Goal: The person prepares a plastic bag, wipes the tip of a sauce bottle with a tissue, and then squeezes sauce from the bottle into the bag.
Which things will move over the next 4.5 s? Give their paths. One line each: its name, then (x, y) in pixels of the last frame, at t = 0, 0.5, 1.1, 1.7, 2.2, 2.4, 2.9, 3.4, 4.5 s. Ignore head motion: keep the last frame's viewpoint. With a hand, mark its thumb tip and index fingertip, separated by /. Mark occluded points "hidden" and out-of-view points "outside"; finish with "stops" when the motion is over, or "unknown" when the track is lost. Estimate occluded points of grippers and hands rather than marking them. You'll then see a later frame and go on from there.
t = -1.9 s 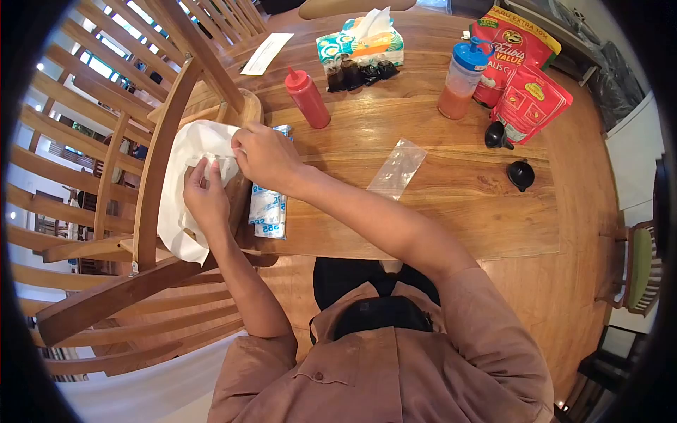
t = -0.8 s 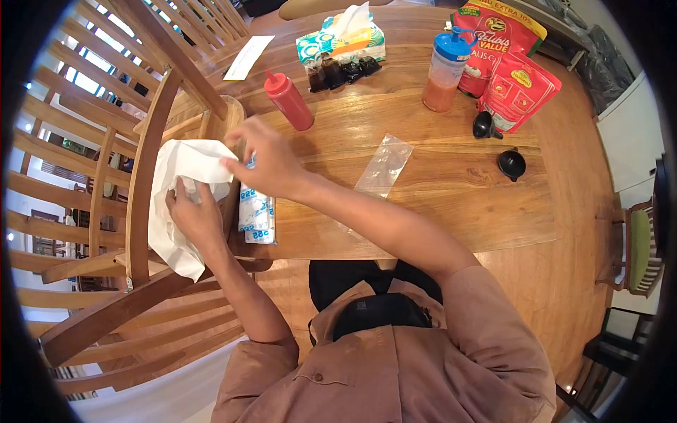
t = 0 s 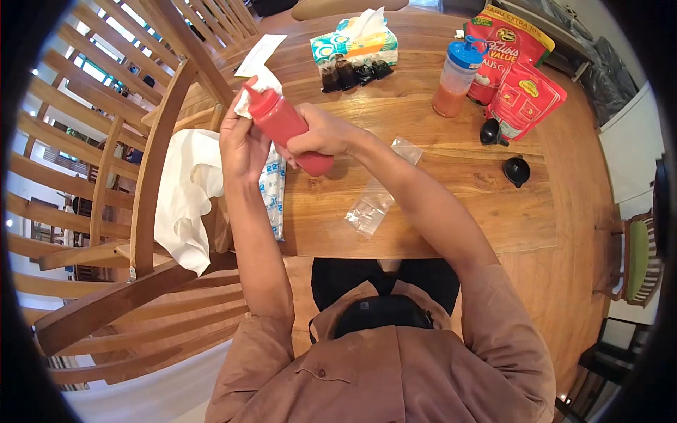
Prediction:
red squeeze sauce bottle: (286, 127) (294, 110) stops
crumpled white tissue: (257, 89) (259, 101) (261, 130) (213, 173) hidden hidden hidden hidden hidden
narrow clear plastic bag: (378, 194) (378, 194) (378, 194) (378, 194) (378, 194) (378, 194) (378, 194) (378, 194) (393, 182)
white plastic carrier bag: (184, 190) (184, 190) (184, 190) (184, 190) (187, 167) (187, 166) (188, 190) stops
left hand: (251, 104)/(253, 80) (264, 115)/(251, 97) (258, 141)/(252, 124) (210, 178)/(185, 169) (176, 169)/(167, 170) (185, 168)/(176, 171) (242, 198)/(217, 175) (309, 141)/(263, 128) (395, 160)/(396, 162)
right hand: (286, 150)/(279, 143) (283, 134)/(288, 111) (283, 121)/(297, 95) (262, 163)/(267, 112) (231, 157)/(233, 154) (229, 168)/(230, 158) (354, 87)/(360, 84) (404, 157)/(417, 130) (416, 137)/(413, 119)

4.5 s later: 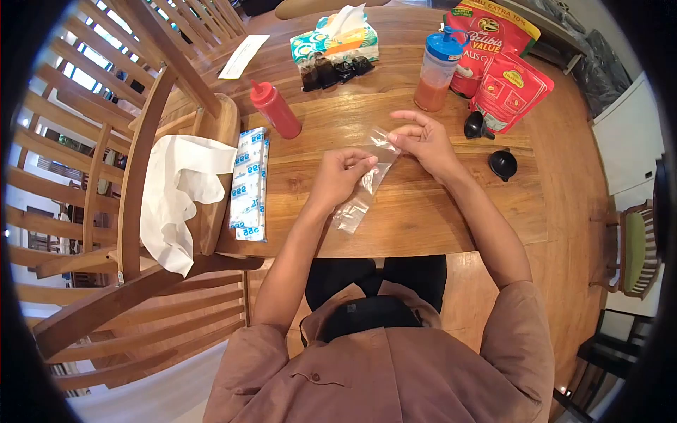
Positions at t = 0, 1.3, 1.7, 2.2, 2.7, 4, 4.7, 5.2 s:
narrow clear plastic bag: (369, 180) (370, 167) (365, 165) (360, 160) (356, 167) (361, 200) (354, 178) (384, 170)
left hand: (373, 157)/(375, 160) (361, 191)/(364, 195) (341, 207)/(347, 211) (324, 185)/(313, 180) (379, 132)/(381, 138) (379, 142)/(376, 144) (376, 139)/(367, 137) (378, 141)/(381, 129)
right hand: (393, 133)/(391, 114) (399, 121)/(397, 118) (399, 121)/(396, 121) (397, 122)/(400, 123) (393, 125)/(392, 121) (382, 149)/(387, 144) (383, 148)/(394, 147) (388, 137)/(403, 139)

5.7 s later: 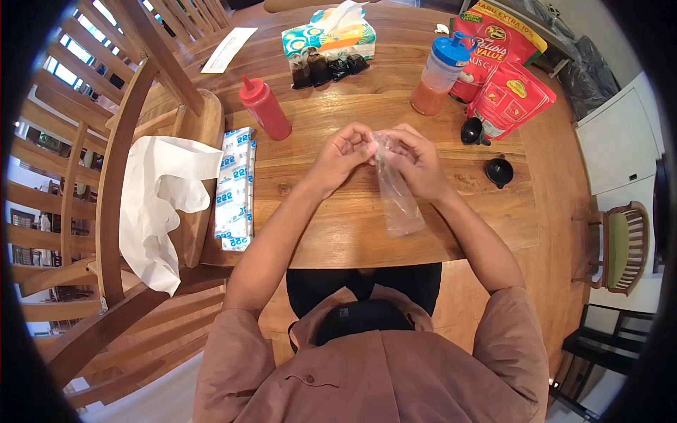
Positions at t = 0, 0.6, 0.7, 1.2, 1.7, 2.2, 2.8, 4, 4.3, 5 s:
narrow clear plastic bag: (396, 189) (381, 175) (389, 176) (381, 163) (385, 119) (383, 125) (378, 126) (372, 137) (382, 137) (372, 128)
left hand: (376, 147)/(377, 140) (370, 140)/(378, 126) (378, 148)/(383, 125) (370, 150)/(377, 143) (380, 144)/(371, 126) (369, 144)/(361, 128) (367, 143)/(362, 129) (364, 144)/(371, 146) (374, 153)/(376, 154) (361, 121)/(339, 103)
right hand: (388, 146)/(386, 132) (387, 147)/(381, 133) (386, 145)/(383, 126) (385, 145)/(382, 141) (386, 139)/(389, 119) (382, 149)/(383, 135) (382, 148)/(382, 138) (383, 143)/(378, 144) (378, 158)/(375, 159) (395, 135)/(392, 122)

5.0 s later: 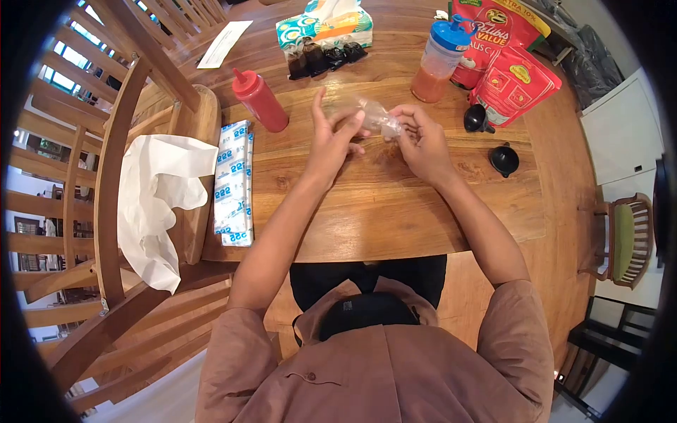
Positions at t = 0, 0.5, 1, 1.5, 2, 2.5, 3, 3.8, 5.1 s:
narrow clear plastic bag: (370, 116) (378, 111) (372, 114) (372, 119) (369, 113) (374, 136) (369, 158) (375, 180) (373, 144)
left hand: (359, 110)/(336, 92) (343, 105)/(322, 95) (388, 134)/(375, 127) (374, 123)/(369, 124) (382, 140)/(387, 126) (384, 150)/(388, 136) (369, 126)/(374, 129) (372, 129)/(375, 134) (373, 161)/(372, 134)
right hand: (395, 124)/(392, 110) (395, 122)/(397, 118) (392, 125)/(393, 117) (399, 119)/(398, 112) (395, 121)/(396, 120) (390, 129)/(392, 112) (389, 132)/(379, 125) (380, 155)/(382, 158) (388, 137)/(384, 147)

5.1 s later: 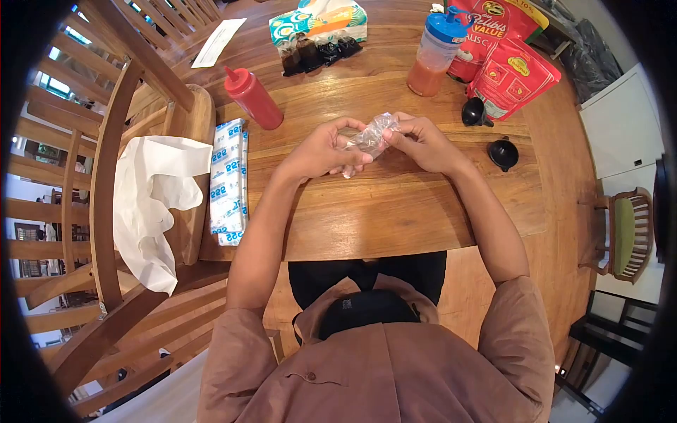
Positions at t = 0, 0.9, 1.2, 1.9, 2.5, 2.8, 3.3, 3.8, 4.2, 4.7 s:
left hand: (369, 157)/(367, 129) (370, 136)/(368, 130) (377, 139)/(366, 116) (359, 124)/(360, 125) (376, 148)/(378, 134) (368, 122)/(374, 117) (355, 120)/(360, 124) (363, 133)/(367, 132) (362, 135)/(361, 137) (362, 140)/(363, 143)
right hand: (384, 132)/(380, 142) (383, 140)/(380, 149) (380, 135)/(377, 148) (384, 128)/(383, 140) (383, 128)/(382, 140) (387, 124)/(383, 137) (392, 120)/(394, 133) (391, 124)/(388, 128) stops

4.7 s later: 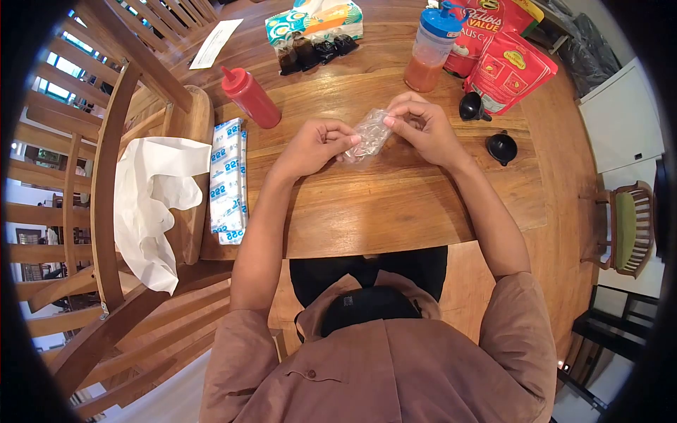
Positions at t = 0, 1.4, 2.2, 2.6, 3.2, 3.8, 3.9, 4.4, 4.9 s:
narrow clear plastic bag: (368, 136) (367, 164) (351, 181) (350, 181) (378, 165) (367, 160) (370, 164) (367, 170) (364, 173)
left hand: (359, 136)/(360, 139) (359, 123)/(368, 136) (365, 130)/(366, 138) (362, 133)/(368, 130) (361, 139)/(365, 130) (353, 135)/(354, 128) (357, 141)/(358, 134) (364, 134)/(371, 131) (369, 156)/(359, 158)
right hand: (388, 121)/(386, 120) (378, 140)/(381, 141) (370, 166)/(368, 158) (365, 176)/(364, 162) (375, 140)/(366, 127) (381, 130)/(379, 123) (380, 134)/(378, 131) (378, 142)/(384, 148) (376, 151)/(383, 154)

